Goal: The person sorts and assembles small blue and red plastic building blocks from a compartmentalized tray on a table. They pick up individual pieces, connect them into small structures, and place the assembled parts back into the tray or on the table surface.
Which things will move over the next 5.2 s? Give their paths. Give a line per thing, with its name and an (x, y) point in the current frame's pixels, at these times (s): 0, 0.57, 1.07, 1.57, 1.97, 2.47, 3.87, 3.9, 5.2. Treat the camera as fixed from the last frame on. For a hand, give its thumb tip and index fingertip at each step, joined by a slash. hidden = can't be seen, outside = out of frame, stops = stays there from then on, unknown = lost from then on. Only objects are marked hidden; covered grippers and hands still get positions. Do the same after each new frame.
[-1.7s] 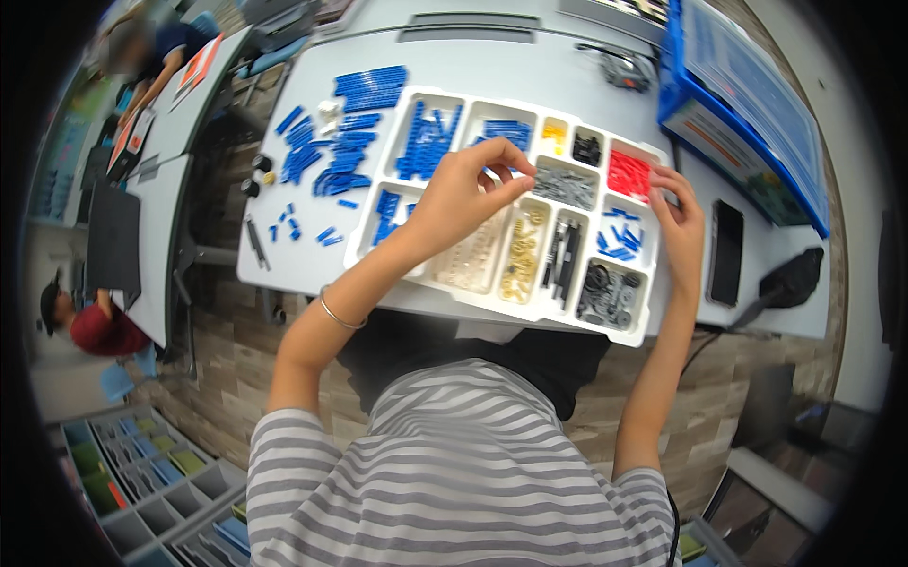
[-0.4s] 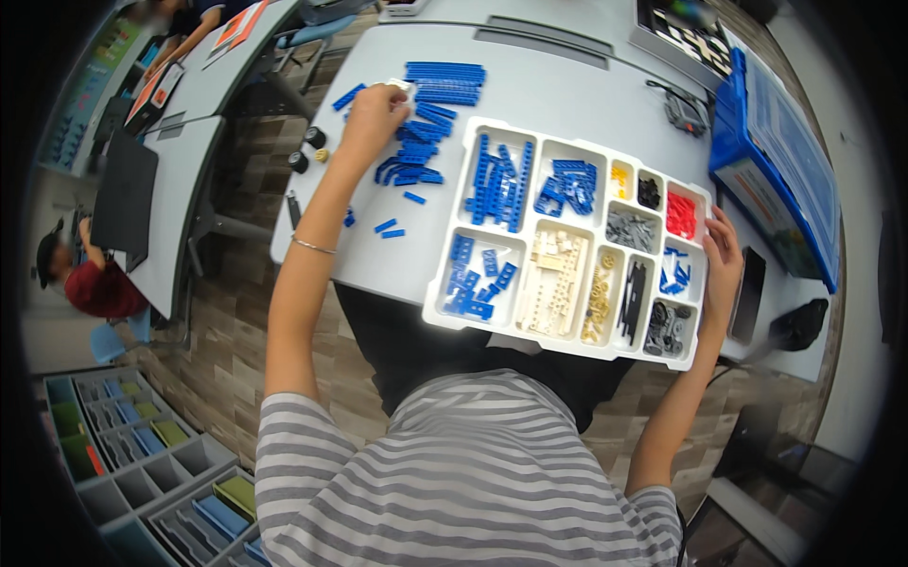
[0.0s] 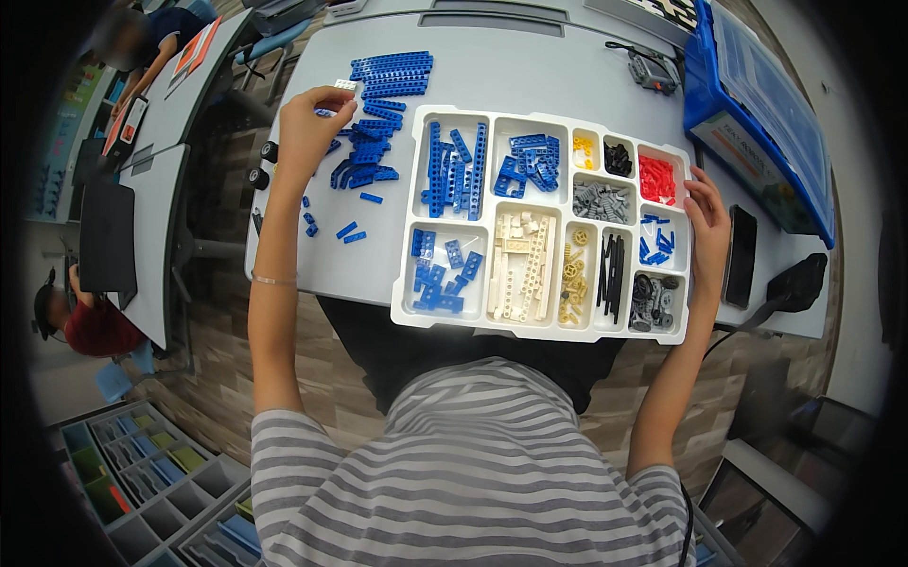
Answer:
black wheel with grey hub: (270, 150) (270, 150) (270, 150) (270, 150) (262, 152) hidden (481, 277) (482, 279) (436, 295)
black wheel with grey hub: (258, 179) (258, 179) (258, 179) hidden hidden hidden (405, 310) (407, 313) (396, 319)
small white brick: (345, 96) (538, 227) hidden hidden hidden hidden hidden hidden hidden
left hand: (357, 109)/(355, 97) (523, 259)/(538, 235) (488, 229)/(494, 194) (277, 150)/(267, 132) (271, 152)/(265, 144) (255, 152)/(254, 147) (451, 251)/(474, 262) (451, 253)/(475, 266) (414, 270)/(446, 285)
right hand: (685, 200)/(683, 185) (686, 201)/(683, 185) (691, 200)/(686, 187) (691, 200)/(686, 188) (689, 199)/(683, 188) (629, 354)/(633, 336) (521, 479)/(537, 517) (523, 483)/(540, 518) (674, 249)/(662, 223)

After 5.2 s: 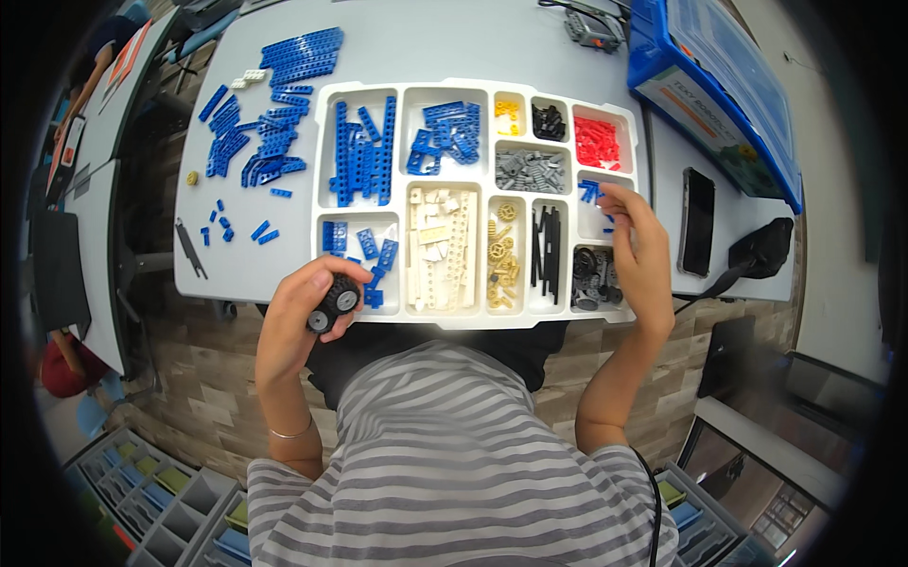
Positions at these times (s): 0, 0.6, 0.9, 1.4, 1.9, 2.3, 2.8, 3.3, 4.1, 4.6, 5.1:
black wheel with grey hub: (342, 296) (342, 293) (356, 296) (389, 308) (389, 309) (392, 308) (547, 304) (520, 293) (536, 297) stops
black wheel with grey hub: (319, 319) (323, 318) (337, 323) (369, 330) (367, 331) (369, 331) hidden hidden hidden (486, 265) (437, 258)
black wheel with grey hub: hidden hidden hidden hidden hidden hidden hidden hidden hidden (446, 289) (398, 285)
left hand: (323, 268)/(362, 279) (322, 266)/(364, 274) (339, 277)/(376, 274) (382, 294)/(412, 289) (384, 293)/(413, 288) (383, 290)/(419, 278) (541, 326)/(563, 275) (520, 317)/(533, 263) (531, 317)/(549, 278) (496, 292)/(494, 247) (452, 281)/(447, 236)
right hand: (621, 217)/(605, 189) (639, 282)/(630, 258) (615, 285)/(610, 261) (562, 296)/(553, 285) (573, 297)/(554, 290) (577, 297)/(566, 293) (573, 299)/(562, 293) (570, 304)/(564, 298) (578, 315)/(566, 303) (554, 309)/(555, 290) (539, 308)/(538, 293)

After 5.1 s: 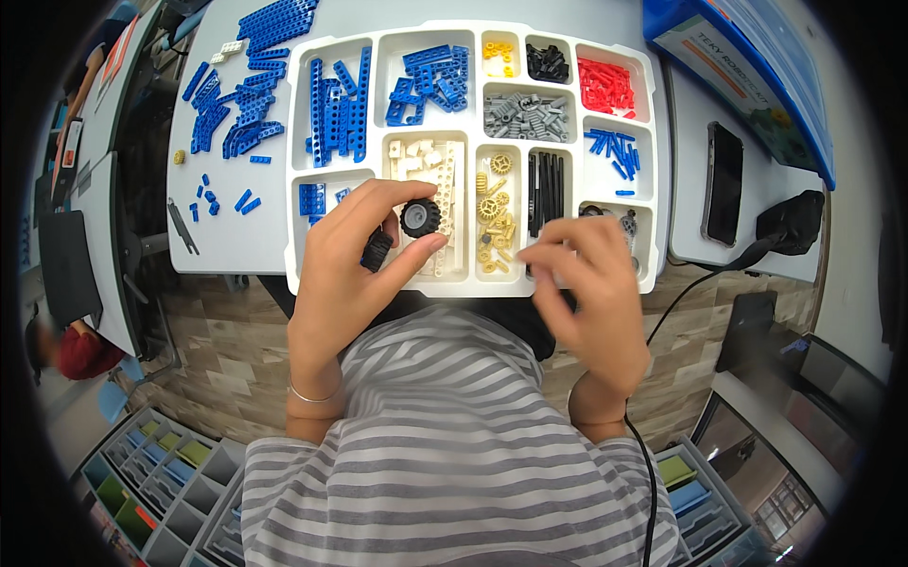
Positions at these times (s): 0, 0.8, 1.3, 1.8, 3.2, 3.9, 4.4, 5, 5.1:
black wheel with grey hub: (418, 217) (501, 266) (503, 261) hidden (496, 268) stops
black wheel with grey hub: (375, 249) hidden hidden hidden (492, 234) (501, 234) (496, 232) (501, 218) (506, 220)
left hand: (436, 243)/(428, 192) (499, 295)/(513, 247) (502, 284)/(504, 249) (518, 253)/(534, 228) (510, 255)/(509, 214) (486, 231)/(505, 215) (468, 218)/(482, 202) (442, 248)/(450, 229) (455, 252)/(463, 233)
right hand: (540, 274)/(538, 256) (568, 260)/(531, 230) (587, 265)/(565, 242) (577, 267)/(561, 248) (543, 233)/(525, 202) (561, 253)/(535, 222) (527, 252)/(501, 229) (526, 240)/(504, 213) (544, 240)/(518, 208)

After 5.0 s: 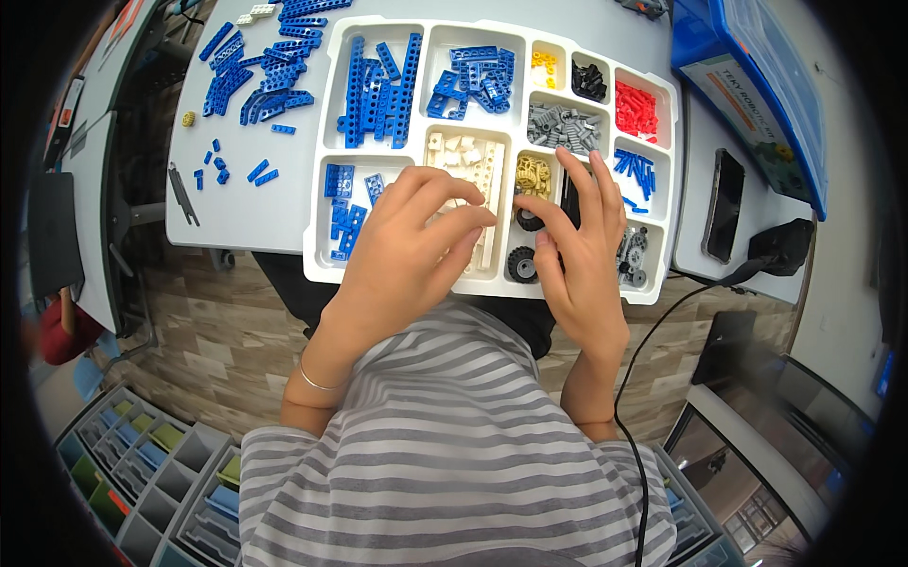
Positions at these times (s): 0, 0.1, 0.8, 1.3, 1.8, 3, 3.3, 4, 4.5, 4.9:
black wheel with grey hub: (529, 217) (533, 220) (532, 215) (563, 204) (526, 228) stops
left hand: (472, 240)/(485, 223) (483, 245)/(495, 227) (509, 241)/(503, 227) (503, 225)/(506, 211) (494, 218)/(511, 207) (489, 285)/(505, 268) (322, 205)/(324, 185) (250, 152)/(206, 147) (230, 135)/(217, 138) (220, 145)/(211, 148)
right hand: (550, 240)/(532, 212) (568, 242)/(546, 209) (549, 238)/(550, 212) (552, 224)/(566, 195) (554, 244)/(545, 217) (540, 230)/(546, 216) (552, 229)/(551, 215) (573, 226)/(567, 207) (583, 231)/(581, 204) (631, 227)/(636, 200)

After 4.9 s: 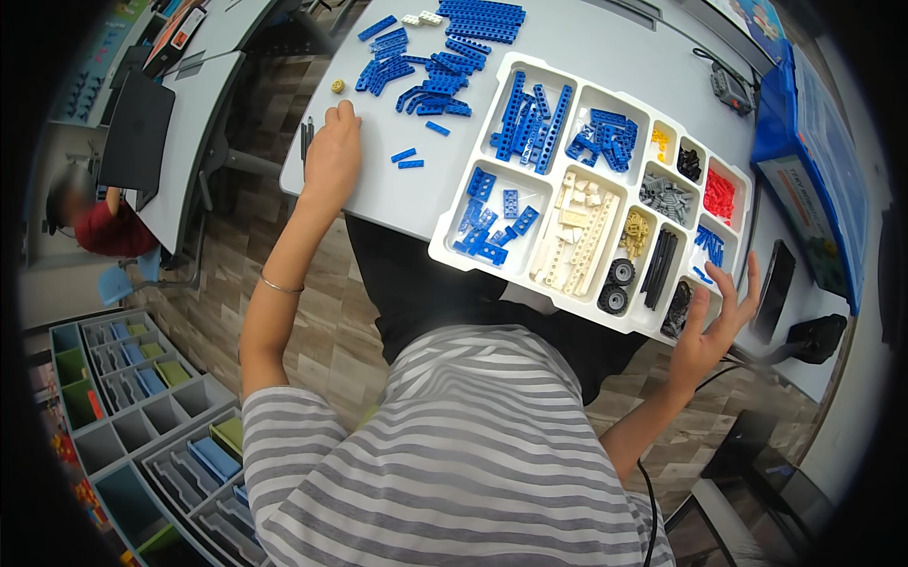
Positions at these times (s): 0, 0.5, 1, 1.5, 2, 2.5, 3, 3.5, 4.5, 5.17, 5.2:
bunch of small blue pieces: hidden hidden hidden (362, 147) (518, 224) hidden hidden hidden hidden hidden hidden
short blue beam: (542, 101) (542, 101) (542, 101) (542, 101) (542, 101) (542, 101) (542, 101) (540, 102) (537, 95) (619, 136) (605, 136)
left hand: (357, 122)/(347, 122) (361, 130)/(351, 131) (374, 131)/(362, 131) (389, 139)/(383, 145) (528, 232)/(514, 226) (526, 135)/(507, 101) (516, 137)/(513, 108) (510, 134)/(514, 111) (517, 150)/(515, 117) (515, 123)/(517, 103) (514, 121)/(516, 102)

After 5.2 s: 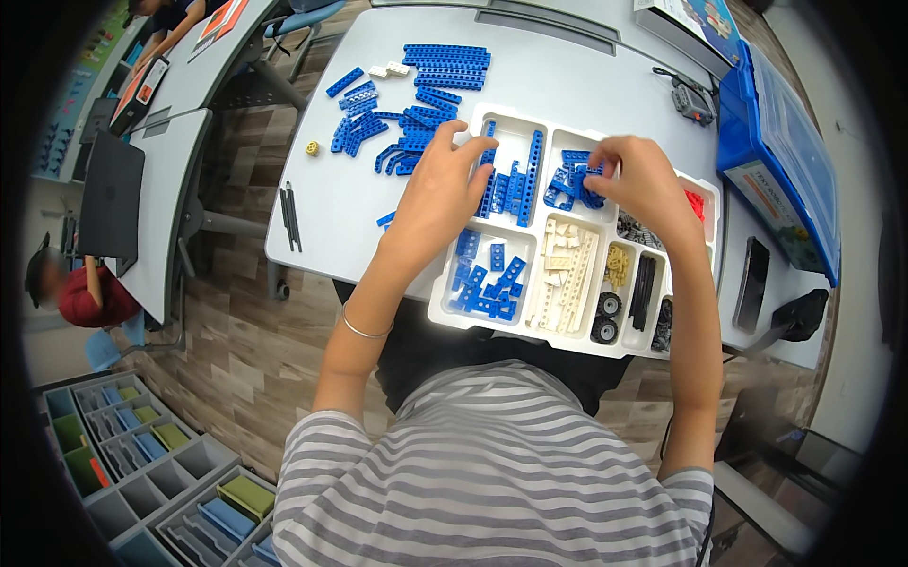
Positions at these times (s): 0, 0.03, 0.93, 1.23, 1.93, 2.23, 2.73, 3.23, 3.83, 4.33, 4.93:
long blue beam with holes: (529, 179) (529, 179) (529, 179) (553, 182) (724, 248) (720, 282) (724, 279) (671, 290) (633, 205) (622, 207) (515, 239)
bunch of blue beams: (506, 191) (506, 191) (506, 191) (532, 200) (549, 208) (544, 212) (540, 207) (370, 151) (362, 187) (360, 197) (360, 197)
long blue studded beam: (487, 159) (487, 159) (487, 159) (487, 159) (487, 159) (487, 159) (487, 159) (487, 159) (487, 159) (497, 167) (492, 195)
left hand: (492, 173)/(491, 152) (491, 171)/(490, 150) (507, 186)/(504, 170) (513, 191)/(522, 174) (547, 209)/(532, 196) (543, 209)/(526, 204) (548, 203)/(534, 201) (392, 128)/(390, 151) (385, 164)/(371, 170) (500, 167)/(496, 161) (497, 191)/(495, 185)
right hand: (593, 184)/(595, 176) (588, 177)/(585, 169) (546, 167)/(528, 158) (552, 166)/(536, 157) (668, 210)/(669, 204) (673, 241)/(674, 234) (657, 249)/(657, 231) (625, 262)/(617, 241) (583, 204)/(578, 200) (557, 196)/(548, 197) (507, 244)/(506, 217)

